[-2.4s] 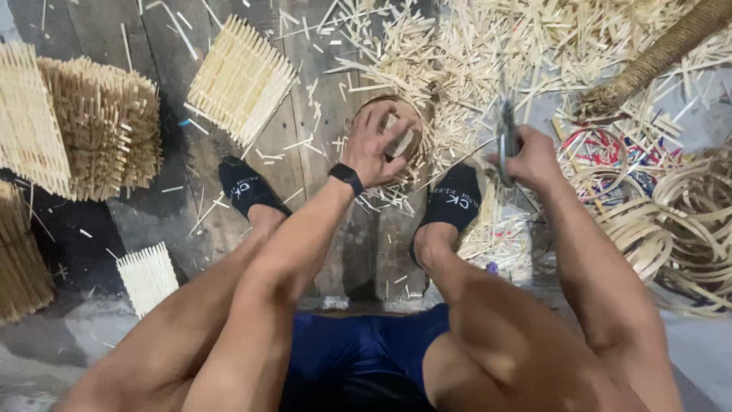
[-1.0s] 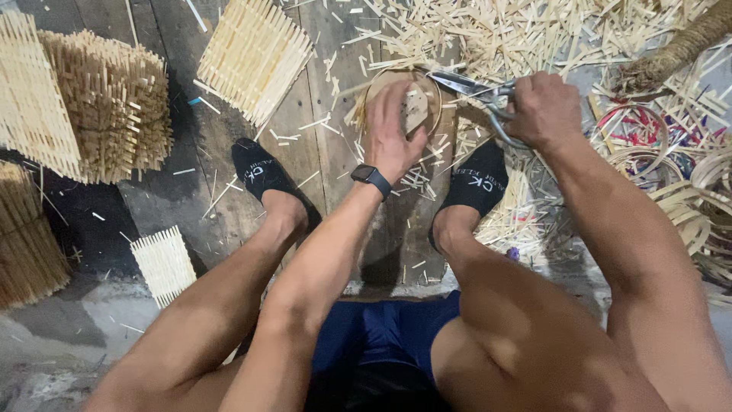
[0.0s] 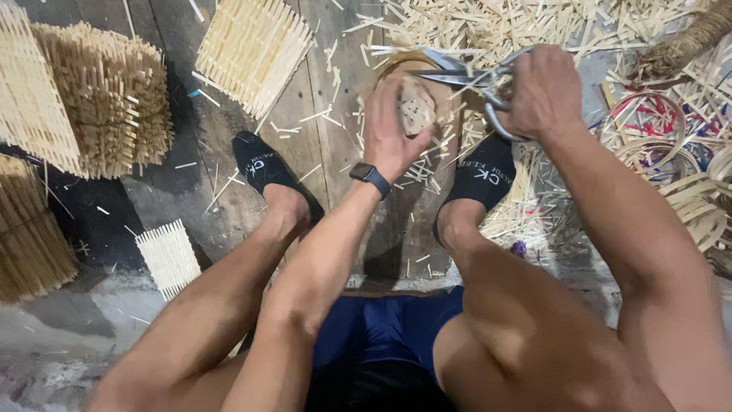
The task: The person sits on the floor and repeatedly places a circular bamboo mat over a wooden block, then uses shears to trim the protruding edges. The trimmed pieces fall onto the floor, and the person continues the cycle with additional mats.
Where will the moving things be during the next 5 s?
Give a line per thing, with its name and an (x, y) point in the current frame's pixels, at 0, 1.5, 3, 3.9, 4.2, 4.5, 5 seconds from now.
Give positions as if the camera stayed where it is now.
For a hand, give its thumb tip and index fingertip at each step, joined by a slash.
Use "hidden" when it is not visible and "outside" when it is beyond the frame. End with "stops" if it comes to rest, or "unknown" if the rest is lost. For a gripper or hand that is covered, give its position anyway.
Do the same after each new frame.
large metal shears: (478, 80) (497, 84) (578, 58) stops
round wooden mold with block handle: (412, 103) (421, 101) (440, 130) (425, 122) (426, 124) (453, 120) (483, 114)
round woven bamboo tray: (409, 97) (420, 101) (437, 127) (424, 123) (425, 124) (433, 107) (408, 102)
left hand: (430, 125)/(396, 74) (433, 138)/(437, 91) (427, 94)/(422, 92) (395, 135)/(403, 135) (399, 139)/(405, 137) (424, 122)/(416, 112) (387, 65)/(386, 67)
right hand: (492, 99)/(527, 74) (525, 94)/(541, 83) (463, 105)/(468, 106) (455, 130)/(462, 134) (455, 131)/(464, 134) (447, 125)/(448, 121) (489, 121)/(469, 117)

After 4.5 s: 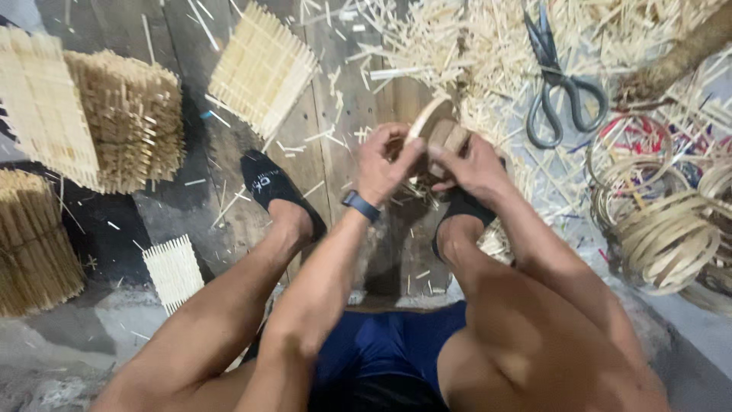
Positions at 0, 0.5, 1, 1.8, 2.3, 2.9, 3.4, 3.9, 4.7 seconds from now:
round wooden mold with block handle: (444, 140) (471, 133) (469, 134) (406, 135) (411, 162) hidden hidden hidden hidden
round woven bamboo tray: (426, 128) (403, 124) hidden hidden hidden hidden hidden hidden hidden
woven bamboo mat: (263, 71) (263, 71) (263, 71) (257, 61) (376, 102) (407, 135) (410, 138) (411, 151) (411, 151)
left hand: (417, 142)/(410, 133) (383, 91)/(383, 93) (417, 40)/(410, 68) (293, 119)/(269, 93) (368, 148)/(377, 115) (373, 139)/(367, 131) (395, 182)/(391, 179) (408, 195)/(407, 196) (418, 89)/(456, 156)
right hand: (440, 145)/(440, 141) (478, 141)/(460, 137) (479, 140)/(460, 130) (442, 142)/(438, 149) (470, 117)/(459, 120) (444, 137)/(456, 139) (438, 140)/(449, 137) (581, 148)/(612, 145) (414, 204)/(431, 166)

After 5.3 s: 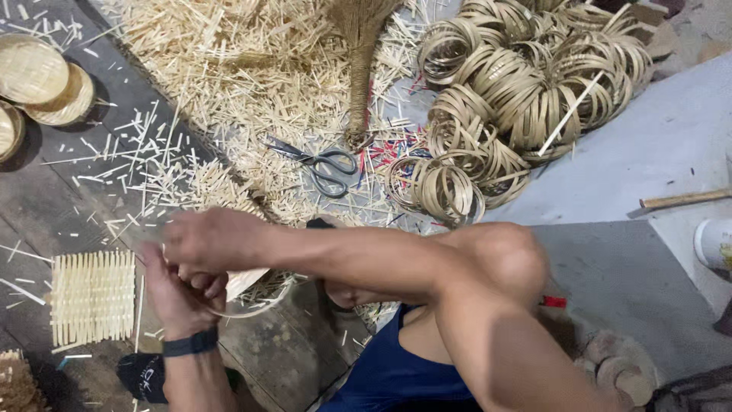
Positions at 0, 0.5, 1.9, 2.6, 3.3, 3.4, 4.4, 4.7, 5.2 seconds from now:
woven bamboo mat: (245, 278) (245, 278) (245, 278) (245, 278) (245, 278) (245, 278) (245, 278) (245, 278) (230, 248)
thin bamboo ring: (238, 277) (220, 240) (241, 242) (240, 240) (241, 241) stops
left hand: (136, 247)/(186, 254) (160, 225)/(175, 239) (215, 261)/(206, 260) (214, 257)/(202, 256) (213, 256)/(207, 255) (216, 254)/(209, 253) (220, 213)/(220, 214) (224, 211)/(225, 219) (234, 228)/(217, 215)
right hand: (170, 264)/(145, 252) (212, 190)/(221, 210) (263, 219)/(264, 211) (257, 218)/(258, 211) (259, 221)/(261, 212) (256, 224)/(262, 213) (256, 264)/(262, 271) (255, 216)/(263, 220) (263, 171)/(270, 172)

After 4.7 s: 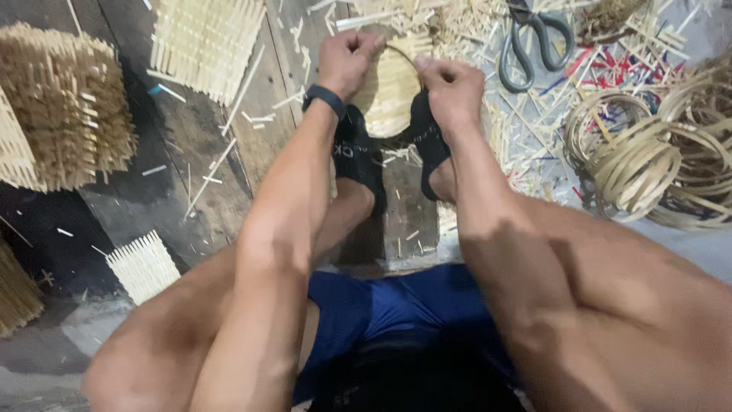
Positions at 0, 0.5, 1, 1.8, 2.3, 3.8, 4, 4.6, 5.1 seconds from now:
large metal shears: (528, 23) (525, 46) (521, 12) (463, 56) (452, 45) (451, 67) (488, 27) (457, 56) (451, 54)
round wooden mold with block handle: hidden hidden (376, 72) (385, 63) (385, 64) (392, 77) (392, 78) (387, 61) (393, 66)
thin bamboo ring: (385, 92) (381, 91) (381, 77) (386, 62) (384, 65) (390, 76) (390, 77) (386, 61) (389, 66)
left hand: (389, 31)/(380, 40) (389, 64)/(377, 28) (378, 122)/(370, 94) (420, 83)/(360, 37) (414, 77)/(359, 50) (380, 112)/(397, 76) (382, 112)/(392, 75) (399, 96)/(375, 45) (382, 104)/(389, 44)
right hand: (419, 63)/(423, 73) (479, 8)/(481, 13) (522, 63)/(540, 42) (464, 88)/(493, 60) (469, 69)/(488, 48) (445, 92)/(475, 103) (467, 67)/(493, 79) (478, 83)/(498, 71) (473, 83)/(496, 64)

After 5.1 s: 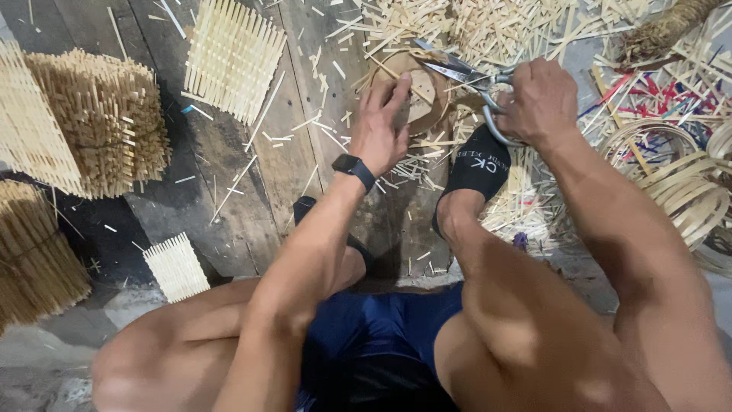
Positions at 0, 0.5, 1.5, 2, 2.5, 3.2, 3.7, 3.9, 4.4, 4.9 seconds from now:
large metal shears: (476, 78) (488, 77) (486, 87) (478, 82) (546, 57) (555, 46) stops
round wooden mold with block handle: (412, 92) (412, 94) (404, 98) (410, 100) (413, 100) (425, 128) (411, 99) (411, 102) (442, 119) (437, 110)
thin bamboo ring: (407, 92) (409, 91) (403, 100) (407, 100) (409, 100) (423, 126) (411, 102) (413, 103) (420, 98) (422, 87)
left hand: (400, 128)/(407, 71) (418, 124)/(404, 73) (414, 115)/(377, 74) (405, 126)/(408, 75) (418, 130)/(403, 76) (409, 85)/(408, 83) (384, 126)/(392, 125) (395, 127)/(398, 128) (427, 94)/(423, 87) (417, 57)/(410, 54)
right hand: (500, 105)/(526, 86) (508, 101)/(536, 85) (509, 101)/(528, 87) (495, 105)/(527, 90) (540, 85)/(568, 77) (448, 107)/(451, 109) (440, 117)/(436, 128) (438, 116)/(440, 129) (434, 118)/(443, 112) (437, 111)/(439, 106)

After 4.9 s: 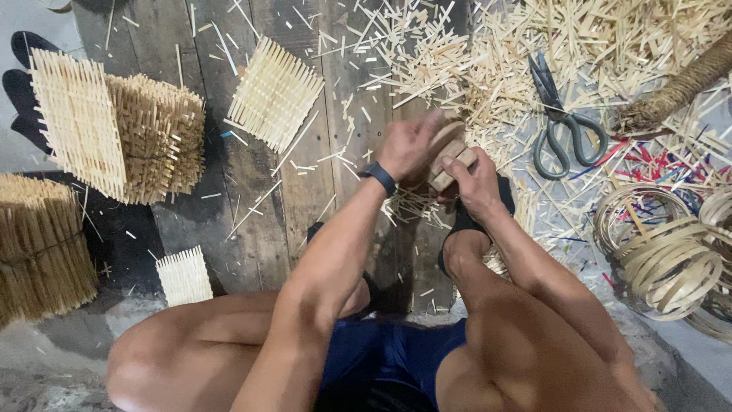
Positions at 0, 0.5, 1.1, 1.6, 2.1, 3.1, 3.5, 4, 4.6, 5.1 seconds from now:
round wooden mold with block handle: (451, 160) (473, 174) (463, 181) (463, 180) (465, 179) (409, 147) (408, 161) hidden hidden hidden
woven bamboo mat: hidden (379, 135) (386, 153) (384, 153) hidden hidden hidden hidden hidden hidden
thin bamboo ring: (438, 140) (379, 135) (386, 153) (384, 153) hidden hidden hidden hidden hidden hidden
woven bamboo mat: (274, 95) (274, 95) (274, 95) (274, 95) (274, 95) (275, 86) (369, 111) (409, 152) (405, 153) (403, 158)
left hand: (436, 114)/(429, 111) (351, 102)/(354, 121) (370, 129)/(369, 122) (360, 131)/(365, 124) outside (296, 129)/(275, 103) (353, 151)/(359, 131) (385, 158)/(379, 147) (376, 159)/(371, 152) (367, 167)/(365, 158)
right hand: (450, 161)/(452, 157) (490, 174)/(469, 165) (473, 181)/(460, 175) (475, 180)/(462, 174) (478, 176)/(462, 171) (432, 154)/(431, 145) (469, 133)/(455, 129) (437, 146)/(443, 137) (440, 157)/(445, 143) (444, 166)/(453, 152)

